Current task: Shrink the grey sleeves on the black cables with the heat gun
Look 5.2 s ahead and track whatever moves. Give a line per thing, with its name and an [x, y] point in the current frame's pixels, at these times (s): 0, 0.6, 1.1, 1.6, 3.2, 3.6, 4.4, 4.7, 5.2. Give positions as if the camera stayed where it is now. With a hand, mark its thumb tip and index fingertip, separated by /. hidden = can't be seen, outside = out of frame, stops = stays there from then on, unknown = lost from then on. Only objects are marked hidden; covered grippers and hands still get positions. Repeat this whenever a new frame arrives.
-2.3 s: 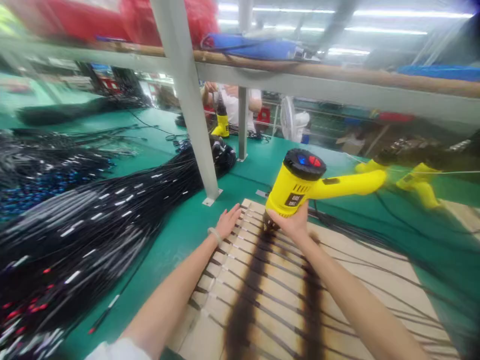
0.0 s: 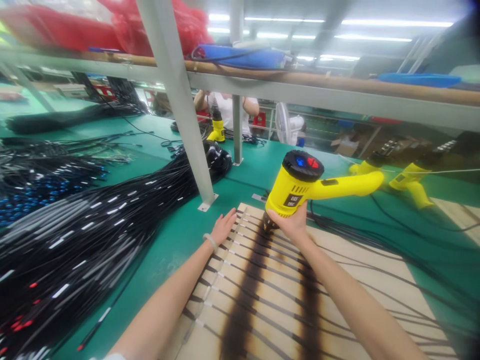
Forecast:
yellow heat gun: [297, 186] [306, 196] [308, 200] [299, 196] [294, 196] [298, 201] [306, 213] stops
left hand: [235, 215]/[236, 209] [236, 215]/[238, 208] [227, 228]/[229, 219] [229, 231]/[231, 222] [228, 231]/[232, 222] [228, 230]/[232, 222] [228, 230]/[232, 222] [228, 230]/[232, 222] [220, 242]/[223, 230]
right hand: [268, 211]/[286, 196] [273, 223]/[293, 204] [275, 226]/[297, 208] [267, 223]/[287, 204] [262, 223]/[281, 206] unknown

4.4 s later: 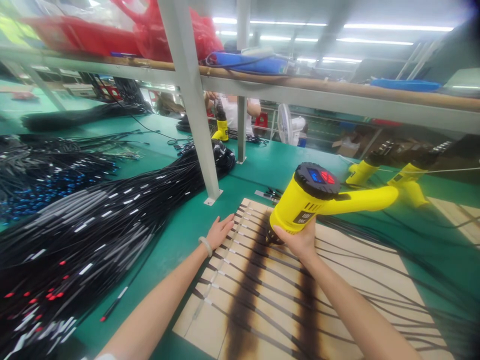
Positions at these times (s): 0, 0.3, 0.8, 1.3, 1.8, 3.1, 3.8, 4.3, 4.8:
yellow heat gun: [305, 202] [302, 202] [303, 202] [296, 199] [296, 198] [298, 201] [301, 208] [301, 212] [293, 205]
left hand: [232, 221]/[236, 215] [232, 221]/[236, 215] [225, 231]/[227, 222] [228, 235]/[230, 226] stops
right hand: [274, 225]/[296, 209] [271, 226]/[292, 209] [272, 226]/[294, 210] [265, 224]/[283, 207] [266, 223]/[287, 207] [269, 226]/[288, 209] [271, 235]/[286, 216] [269, 240]/[284, 222] [263, 232]/[282, 215]

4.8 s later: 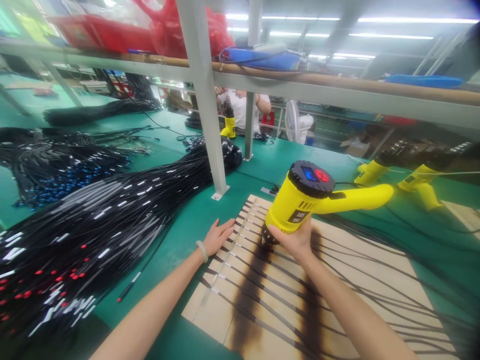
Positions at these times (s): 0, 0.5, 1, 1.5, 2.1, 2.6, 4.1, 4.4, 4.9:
yellow heat gun: [300, 200] [298, 200] [297, 203] [301, 204] [305, 199] [298, 187] [305, 198] [311, 200] [310, 199]
right hand: [270, 225]/[288, 210] [268, 226]/[287, 205] [267, 227]/[283, 208] [270, 230]/[287, 211] [274, 225]/[294, 209] [276, 204]/[293, 194] [273, 224]/[293, 206] [277, 223]/[297, 209] [277, 220]/[300, 203]

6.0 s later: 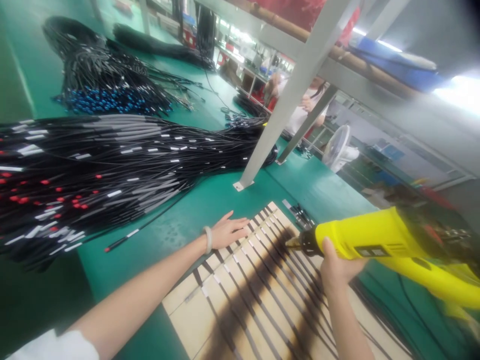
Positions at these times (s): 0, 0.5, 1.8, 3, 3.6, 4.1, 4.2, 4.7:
yellow heat gun: [377, 240] [404, 308] [382, 285] [375, 296] [385, 313] [388, 318] [390, 321] [379, 322]
left hand: [249, 231]/[253, 224] [249, 235]/[250, 218] [234, 249]/[242, 234] unknown
right hand: [324, 237]/[356, 235] [335, 293]/[367, 290] [320, 279]/[355, 274] [308, 288]/[330, 283] [314, 307]/[342, 301] [314, 309]/[339, 302] [312, 309]/[341, 301] [306, 313]/[333, 302]

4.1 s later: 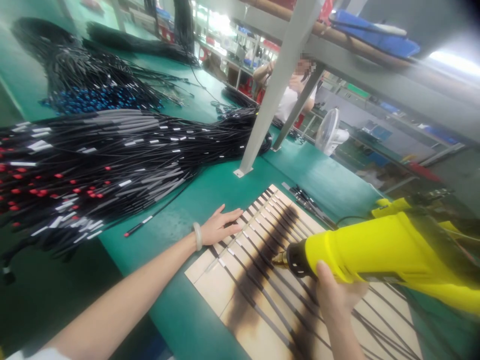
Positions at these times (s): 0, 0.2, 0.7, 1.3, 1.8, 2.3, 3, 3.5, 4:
yellow heat gun: [377, 251] [379, 253] [371, 256] [373, 256] [363, 232] [360, 227] [377, 263] [378, 269] [365, 248]
left hand: [242, 227]/[246, 212] [242, 226]/[243, 208] [239, 234]/[242, 219] stops
right hand: [316, 256]/[338, 251] [315, 257]/[340, 251] [311, 262]/[333, 252] [303, 260]/[327, 255] [310, 240]/[337, 231] [309, 237]/[337, 228] [312, 270]/[338, 259] [309, 274]/[335, 268] [302, 259]/[327, 249]

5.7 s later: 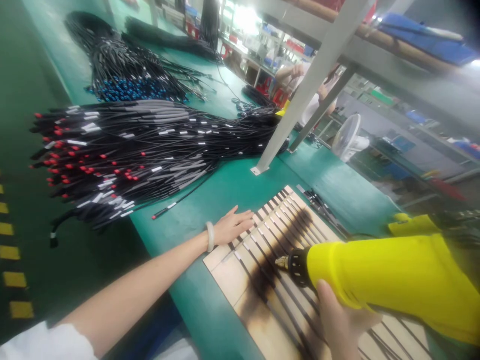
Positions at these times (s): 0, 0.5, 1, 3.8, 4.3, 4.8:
yellow heat gun: [397, 278] [391, 256] [406, 278] hidden hidden [411, 314]
left hand: [255, 222]/[259, 218] [255, 222]/[258, 217] [255, 223]/[257, 216] [235, 240]/[244, 231] stops
right hand: [313, 281]/[342, 277] [318, 260]/[341, 254] [325, 277]/[347, 274] unknown

